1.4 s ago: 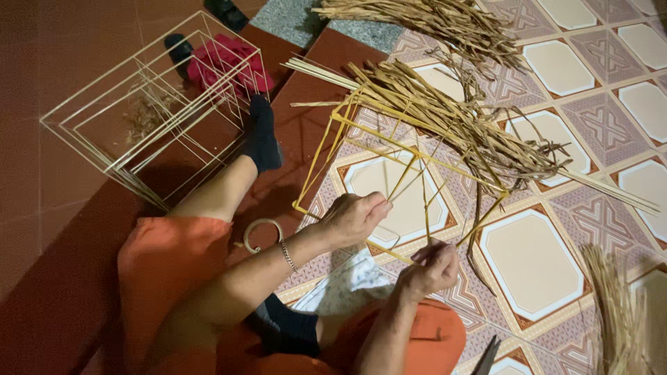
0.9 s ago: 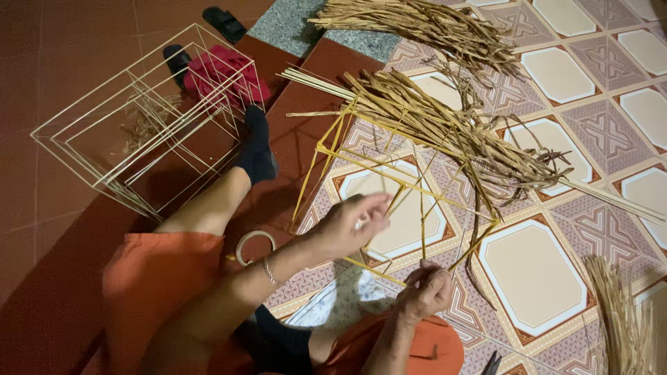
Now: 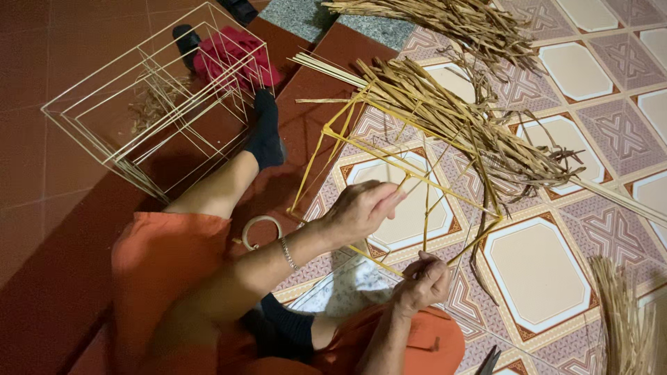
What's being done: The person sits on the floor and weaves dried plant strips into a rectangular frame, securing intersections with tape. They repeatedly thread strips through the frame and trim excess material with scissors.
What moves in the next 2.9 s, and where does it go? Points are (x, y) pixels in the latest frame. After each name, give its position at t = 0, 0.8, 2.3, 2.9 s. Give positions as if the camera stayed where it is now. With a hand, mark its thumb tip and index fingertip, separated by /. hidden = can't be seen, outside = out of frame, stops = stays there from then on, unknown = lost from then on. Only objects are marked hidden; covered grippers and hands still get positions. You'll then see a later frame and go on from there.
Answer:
yellow wrapped rectangular frame: (396, 185) (395, 183) (402, 193) (411, 191)
left hand: (400, 197)/(392, 203) (370, 233)/(366, 214) (360, 267)/(363, 264) (309, 222)/(305, 206)
right hand: (442, 263)/(423, 260) (441, 266)/(421, 259) (457, 272)/(436, 272) (463, 276)/(443, 277)

